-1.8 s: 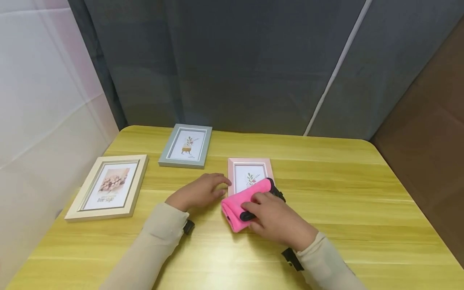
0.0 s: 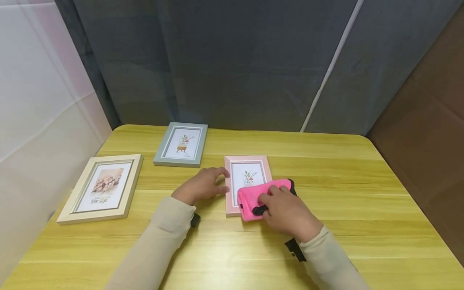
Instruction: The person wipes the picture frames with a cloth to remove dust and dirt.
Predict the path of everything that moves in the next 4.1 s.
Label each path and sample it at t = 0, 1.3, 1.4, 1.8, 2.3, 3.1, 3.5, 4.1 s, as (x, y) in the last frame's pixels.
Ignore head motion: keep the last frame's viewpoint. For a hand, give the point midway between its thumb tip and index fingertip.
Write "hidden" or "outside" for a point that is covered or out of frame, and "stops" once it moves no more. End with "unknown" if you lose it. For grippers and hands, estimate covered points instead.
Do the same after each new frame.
pink cloth with black trim: (265, 199) (254, 200) (247, 201) (253, 198) (248, 201) (251, 199) (253, 195) (325, 171)
right hand: (252, 207) (237, 210) (230, 212) (241, 209) (235, 216) (237, 214) (241, 207) (318, 176)

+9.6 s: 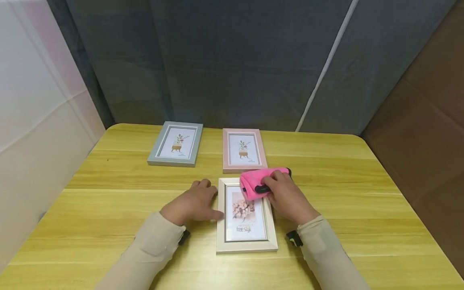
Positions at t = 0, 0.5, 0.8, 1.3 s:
left hand: (211, 203) (209, 218) (209, 217) unknown

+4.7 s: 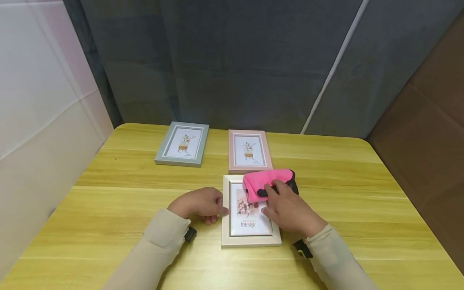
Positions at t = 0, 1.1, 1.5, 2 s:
pink cloth with black trim: (267, 184) (268, 216) (268, 190) hidden
right hand: (254, 196) (258, 220) (253, 203) unknown

